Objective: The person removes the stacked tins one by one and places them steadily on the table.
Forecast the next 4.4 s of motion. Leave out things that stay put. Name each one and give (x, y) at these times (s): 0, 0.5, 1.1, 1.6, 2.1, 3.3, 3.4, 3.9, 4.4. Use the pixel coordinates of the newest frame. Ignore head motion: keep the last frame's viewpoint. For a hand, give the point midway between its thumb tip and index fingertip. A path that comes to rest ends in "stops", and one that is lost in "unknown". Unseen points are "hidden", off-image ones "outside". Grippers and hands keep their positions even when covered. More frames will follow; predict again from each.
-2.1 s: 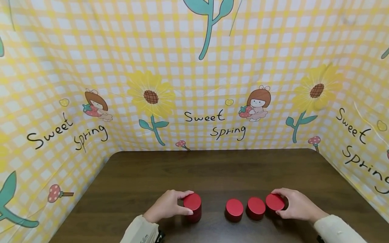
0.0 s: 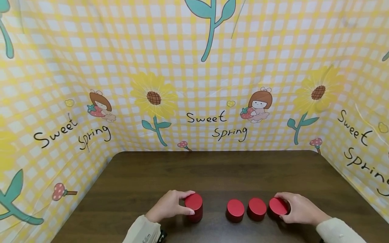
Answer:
left hand: (190, 201) (189, 201) (189, 200) (187, 200) (185, 204) (187, 211) stops
right hand: (269, 206) (269, 207) (271, 202) (255, 183) (222, 187) (191, 195) (189, 195) (186, 199) (185, 201)

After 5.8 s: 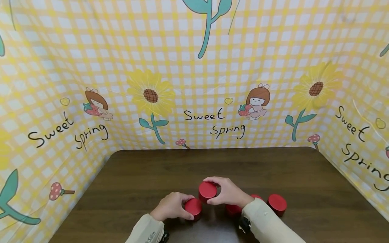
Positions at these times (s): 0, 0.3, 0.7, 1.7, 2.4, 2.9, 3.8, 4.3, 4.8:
round red tin: (208, 192) (211, 193) (219, 191) (237, 190) (245, 191) (255, 192) (274, 194) (285, 194) (296, 195)
right hand: (198, 189) (201, 190) (209, 189) (226, 188) (236, 188) (244, 189) (264, 190) (275, 191) (284, 192)

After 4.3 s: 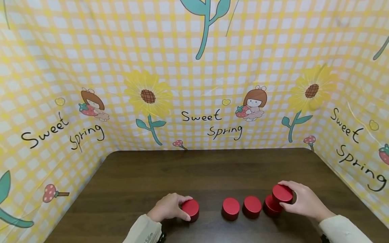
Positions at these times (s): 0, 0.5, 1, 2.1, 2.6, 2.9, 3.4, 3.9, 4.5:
round red tin: (281, 195) (293, 196) (295, 196) (293, 199) (294, 202) stops
round red tin: (190, 210) (190, 210) (190, 210) (190, 210) (190, 210) (190, 210) (190, 210) (192, 206) (198, 199)
left hand: (186, 208) (186, 207) (186, 207) (186, 207) (186, 207) (186, 208) (186, 208) (189, 205) (194, 198)
right hand: (271, 192) (281, 193) (283, 193) (282, 195) (284, 198) stops

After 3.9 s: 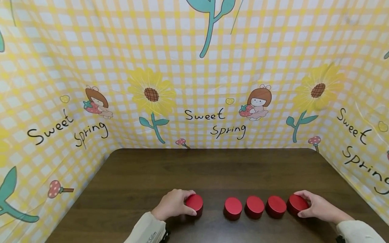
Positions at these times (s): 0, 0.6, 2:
round red tin: (194, 205) (200, 198) (210, 207)
left hand: (191, 204) (197, 197) (206, 206)

